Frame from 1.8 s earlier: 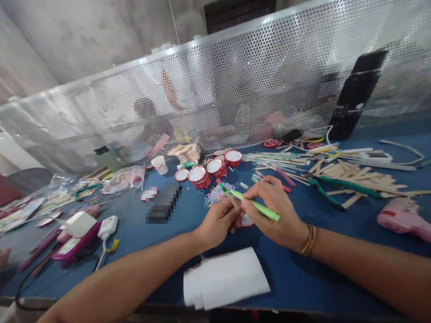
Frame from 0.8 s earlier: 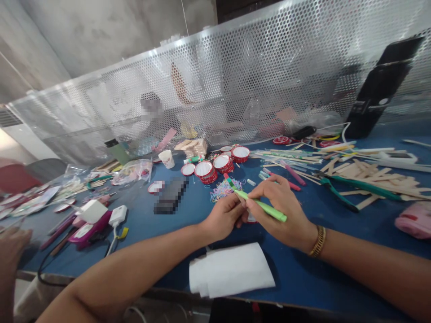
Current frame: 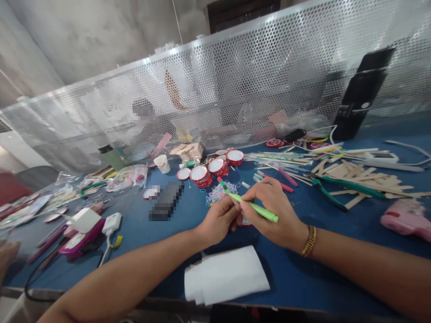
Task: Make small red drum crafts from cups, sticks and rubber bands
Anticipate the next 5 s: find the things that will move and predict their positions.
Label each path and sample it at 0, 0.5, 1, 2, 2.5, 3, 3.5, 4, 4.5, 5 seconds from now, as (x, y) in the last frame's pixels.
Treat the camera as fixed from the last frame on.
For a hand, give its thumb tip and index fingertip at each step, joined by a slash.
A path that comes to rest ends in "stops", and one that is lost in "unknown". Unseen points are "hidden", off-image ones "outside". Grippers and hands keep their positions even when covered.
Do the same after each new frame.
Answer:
light green marker: (255, 207) (257, 204) (256, 209) (256, 204) (254, 208) (256, 204) (263, 183) (249, 180) (257, 175) (260, 192)
wooden craft stick with red and green bands: (229, 194) (229, 194) (229, 194) (228, 194) (228, 194) (228, 193) (224, 191) stops
left hand: (245, 203)/(240, 214) (245, 203)/(240, 213) (245, 203)/(240, 214) (245, 202)/(240, 212) (245, 203)/(240, 214) (244, 201)/(239, 213) (238, 196)/(239, 209) (233, 190)/(235, 203) (233, 191)/(235, 197) (232, 192)/(233, 201)
right hand: (244, 203)/(245, 205) (246, 200)/(246, 202) (245, 203)/(246, 205) (246, 200)/(247, 203) (245, 201)/(245, 204) (244, 200)/(246, 202) (250, 181)/(246, 180) (248, 185)/(240, 181) (258, 178)/(256, 176) (264, 193)/(265, 193)

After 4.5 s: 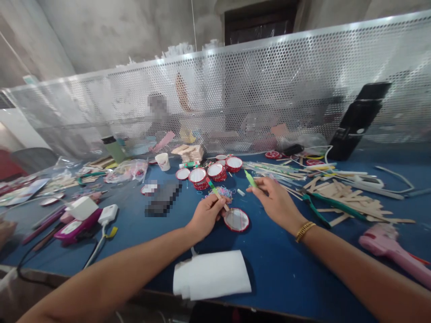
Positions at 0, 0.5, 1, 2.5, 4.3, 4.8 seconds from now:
light green marker: (253, 184) (253, 200) (256, 203) hidden (259, 201) (259, 201)
right hand: (253, 187)/(252, 185) (257, 202)/(258, 201) (258, 204)/(261, 207) (253, 192)/(253, 190) unknown

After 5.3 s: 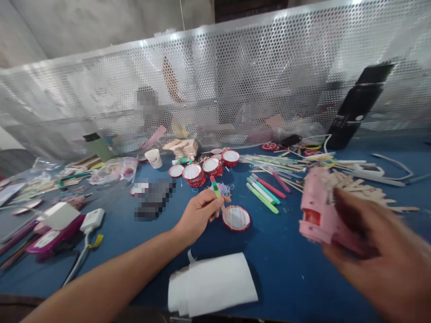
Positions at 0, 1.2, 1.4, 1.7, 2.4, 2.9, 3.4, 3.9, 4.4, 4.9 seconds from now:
wooden craft stick with red and green bands: (218, 196) (220, 202) (217, 199) (212, 196) stops
pink hot glue gun: (325, 217) (256, 209) (267, 200) (264, 205) (262, 217) (262, 217) (261, 217) stops
left hand: (226, 197)/(230, 203) (215, 192)/(219, 194) (210, 186)/(213, 189) (208, 184)/(211, 187) (207, 185)/(209, 189) (208, 187)/(210, 189) (208, 188)/(210, 190) (208, 186)/(210, 189) (206, 185)/(208, 188) (204, 184)/(206, 188)
right hand: (311, 232)/(312, 198) (235, 219)/(239, 220) (250, 206)/(240, 212) (261, 213)/(242, 220) (262, 223)/(251, 249) (260, 223)/(254, 253) (257, 224)/(257, 255) (256, 222)/(259, 255) (255, 225)/(261, 258) (254, 226)/(261, 259)

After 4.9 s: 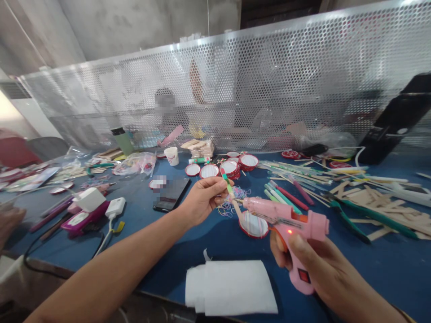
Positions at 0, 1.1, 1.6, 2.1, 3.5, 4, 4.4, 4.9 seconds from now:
wooden craft stick with red and green bands: (232, 194) (227, 191) (225, 187) (225, 187) (221, 183) stops
left hand: (229, 182)/(229, 187) (224, 177)/(221, 185) (222, 175)/(220, 181) (221, 175)/(219, 180) (216, 171)/(217, 175) stops
right hand: (286, 231)/(286, 266) (283, 232)/(288, 266) (279, 236)/(286, 265) stops

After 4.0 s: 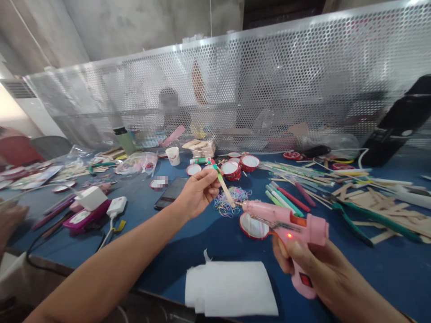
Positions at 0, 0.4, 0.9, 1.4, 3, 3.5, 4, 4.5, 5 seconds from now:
wooden craft stick with red and green bands: (223, 184) (223, 184) (223, 184) (222, 183) (224, 184) (225, 187) (225, 188) stops
pink hot glue gun: (291, 226) (289, 225) (289, 226) (290, 226) hidden hidden (429, 281) stops

